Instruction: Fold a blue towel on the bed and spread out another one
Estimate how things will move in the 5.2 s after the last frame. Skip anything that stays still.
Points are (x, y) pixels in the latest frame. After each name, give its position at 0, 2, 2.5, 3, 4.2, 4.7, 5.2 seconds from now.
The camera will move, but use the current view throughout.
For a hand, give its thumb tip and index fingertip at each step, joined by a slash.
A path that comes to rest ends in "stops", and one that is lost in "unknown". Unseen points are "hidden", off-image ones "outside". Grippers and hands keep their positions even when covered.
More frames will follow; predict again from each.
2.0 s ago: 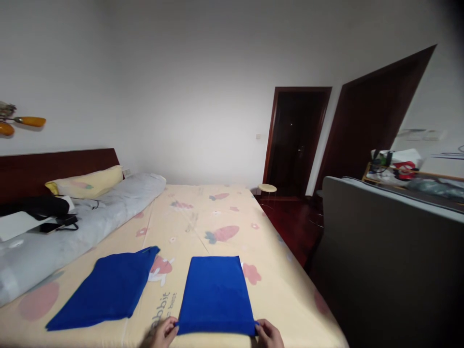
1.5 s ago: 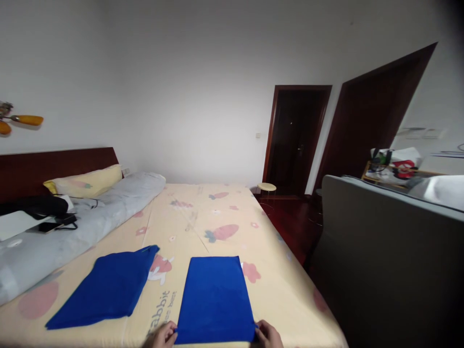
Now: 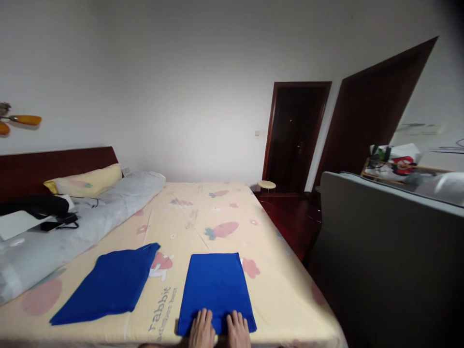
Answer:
left hand: (205, 327)/(212, 310) (180, 319)/(177, 316) (176, 330)/(188, 316) (213, 322)/(218, 306) unknown
right hand: (228, 323)/(223, 314) (252, 308)/(250, 306) (253, 322)/(248, 317) (223, 314)/(218, 305) (255, 337)/(248, 327) (254, 311)/(250, 303) (248, 319)/(240, 307)

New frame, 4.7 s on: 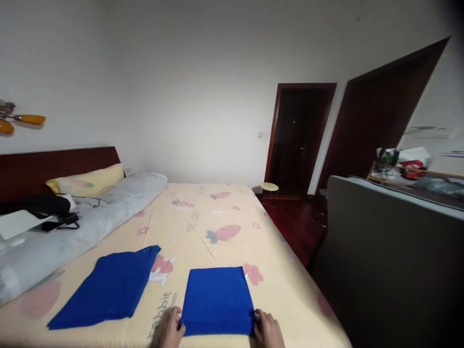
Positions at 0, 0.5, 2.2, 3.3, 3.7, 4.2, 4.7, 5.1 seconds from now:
blue towel with white tag: (218, 302) (217, 301) (218, 308) (217, 305) (218, 303) (218, 305) (217, 315) (217, 312)
left hand: (178, 324)/(182, 316) (190, 326)/(194, 314) (177, 326)/(180, 320) (186, 339)/(190, 315) (206, 338)/(211, 313) (182, 333)/(192, 313) (178, 338)/(189, 323) (179, 321)/(185, 307)
right hand: (258, 322)/(254, 313) (251, 330)/(243, 317) (255, 323)/(253, 317) (256, 340)/(243, 314) (227, 332)/(219, 314) (253, 334)/(244, 311) (253, 328)/(249, 321) (253, 314)/(252, 309)

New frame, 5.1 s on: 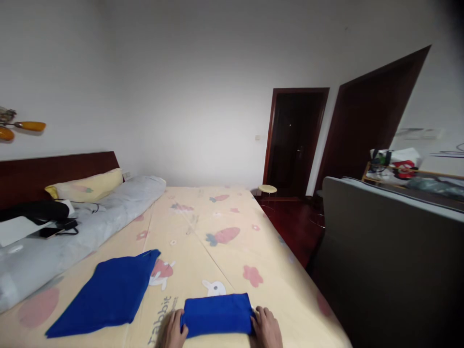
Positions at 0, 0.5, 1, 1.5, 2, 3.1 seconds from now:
left hand: (179, 326)/(186, 312) (207, 339)/(214, 316) (188, 341)/(195, 317) (195, 337)/(202, 313) (181, 336)/(192, 314) (209, 340)/(217, 308)
right hand: (253, 316)/(253, 312) (230, 331)/(221, 316) (252, 338)/(240, 315) (246, 336)/(235, 314) (252, 324)/(244, 312) (226, 332)/(215, 307)

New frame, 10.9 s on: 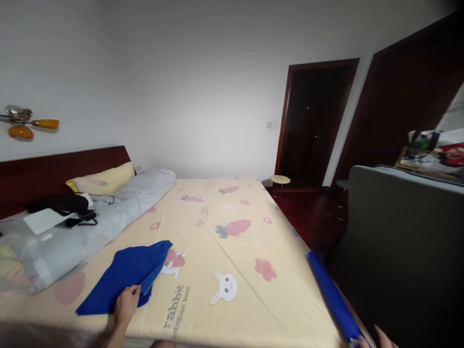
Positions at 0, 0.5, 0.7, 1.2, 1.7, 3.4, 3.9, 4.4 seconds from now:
blue towel with white tag: (333, 299) (328, 289) (336, 300) stops
blue towel with green trim: (132, 276) (133, 277) (165, 285) (225, 299) (218, 297) (231, 309) (230, 304) (235, 281)
left hand: (138, 286)/(140, 291) (162, 255)/(163, 260) (204, 262)/(203, 271) (240, 308)/(238, 313) (229, 309)/(227, 308) (189, 305)/(192, 305) (168, 290)/(170, 289) (177, 246)/(180, 247)

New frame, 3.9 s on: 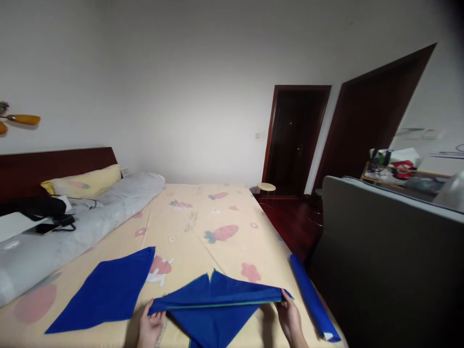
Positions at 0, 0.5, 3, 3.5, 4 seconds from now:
blue towel with green trim: (216, 307) (222, 284) (223, 296) stops
left hand: (152, 298)/(154, 297) (164, 251)/(167, 252) (140, 331)/(139, 326) unknown
right hand: (281, 289)/(281, 292) (278, 251)/(280, 256) unknown

